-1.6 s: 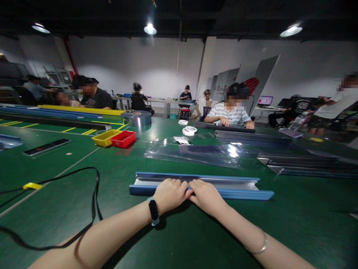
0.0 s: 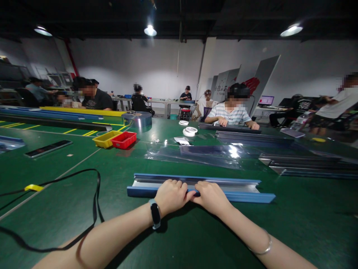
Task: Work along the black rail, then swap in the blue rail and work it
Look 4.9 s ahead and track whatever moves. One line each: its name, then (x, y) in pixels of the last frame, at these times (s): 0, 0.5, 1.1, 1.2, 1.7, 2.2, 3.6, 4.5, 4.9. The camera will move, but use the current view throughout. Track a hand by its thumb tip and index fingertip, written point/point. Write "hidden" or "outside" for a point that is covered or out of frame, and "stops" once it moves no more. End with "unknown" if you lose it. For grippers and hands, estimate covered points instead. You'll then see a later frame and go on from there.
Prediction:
right hand: (193, 194)/(199, 194) (193, 195)/(199, 193) (194, 194)/(202, 194) (194, 195)/(202, 194) (195, 195)/(200, 193) (192, 194)/(197, 194) (194, 194)/(193, 194) (192, 195)/(188, 191) (193, 195)/(193, 195)

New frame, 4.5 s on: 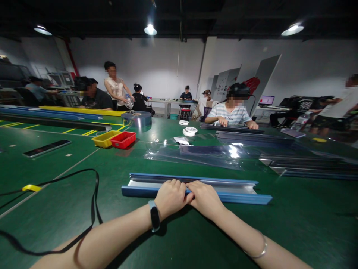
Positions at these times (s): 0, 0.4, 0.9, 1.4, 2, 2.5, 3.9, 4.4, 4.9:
right hand: (191, 195)/(187, 191) (192, 196)/(192, 195) (192, 197)/(193, 194) stops

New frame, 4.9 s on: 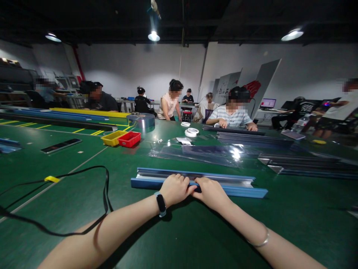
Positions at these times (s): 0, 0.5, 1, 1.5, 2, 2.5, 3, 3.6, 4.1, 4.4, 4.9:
right hand: (193, 190)/(197, 186) (195, 190)/(197, 186) (195, 191)/(197, 185) (195, 190)/(198, 184) (196, 190)/(198, 184) (195, 190)/(197, 185) (193, 190)/(195, 184) (194, 189)/(197, 184) (194, 190)/(193, 184) (195, 191)/(193, 183) (194, 190)/(190, 178)

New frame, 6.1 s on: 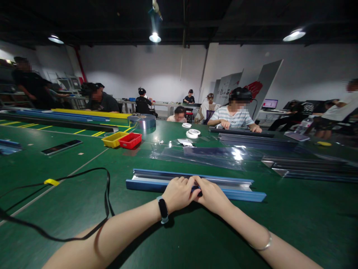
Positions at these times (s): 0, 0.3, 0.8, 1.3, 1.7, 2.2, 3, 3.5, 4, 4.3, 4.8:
blue metal channel rail: (194, 185) (194, 185) (194, 185) (194, 186) (190, 185) (191, 185) (191, 185) (191, 185) (187, 185) (187, 184) (184, 185)
left hand: (199, 191)/(194, 184) (199, 191)/(194, 183) (197, 189)/(192, 186) (197, 189)/(191, 189) (196, 190)/(189, 188) (199, 193)/(191, 190) (199, 190)/(190, 187) (200, 191)/(189, 188) (197, 189)/(187, 187) (198, 191)/(191, 189) (198, 190)/(188, 188)
right hand: (197, 194)/(193, 182) (199, 193)/(192, 180) (197, 192)/(196, 189) (196, 192)/(198, 192) (196, 192)/(202, 191) (197, 192)/(202, 191) (197, 192)/(199, 189) (199, 192)/(200, 191) (195, 193)/(198, 190) stops

